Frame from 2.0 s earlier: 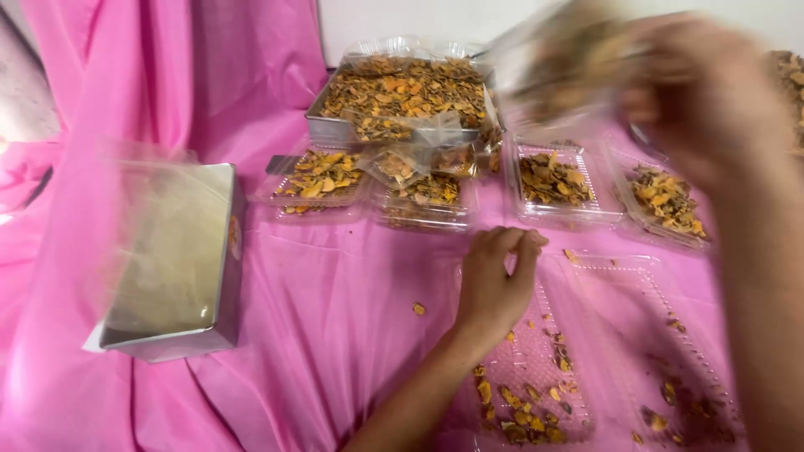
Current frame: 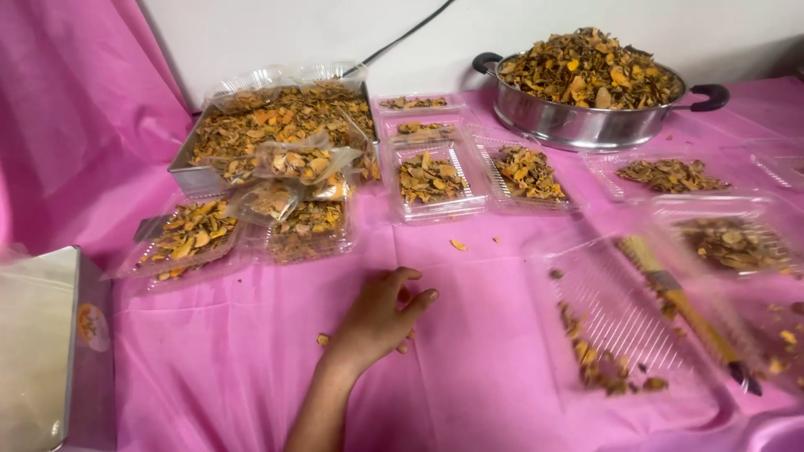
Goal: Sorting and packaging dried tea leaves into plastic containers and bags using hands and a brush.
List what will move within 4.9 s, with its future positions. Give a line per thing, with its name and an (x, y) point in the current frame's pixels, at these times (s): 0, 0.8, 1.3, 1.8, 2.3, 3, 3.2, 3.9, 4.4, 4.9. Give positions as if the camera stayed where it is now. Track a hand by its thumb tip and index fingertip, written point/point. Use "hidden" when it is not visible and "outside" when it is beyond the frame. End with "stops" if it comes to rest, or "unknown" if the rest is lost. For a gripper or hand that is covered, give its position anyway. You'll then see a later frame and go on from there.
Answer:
open clamshell container filled with leaves: (477, 177) (477, 177) (477, 177) (477, 177) (477, 177) (471, 169) (473, 170) (483, 180) (501, 310) (498, 309)
left hand: (432, 293)/(417, 281) (474, 325)/(470, 311) (476, 339)/(470, 320) (476, 342)/(469, 318) (477, 345)/(472, 318) (478, 346)/(474, 319) (477, 347)/(473, 320) (382, 246)/(407, 242) (382, 248)/(372, 236) (386, 279)/(367, 243)

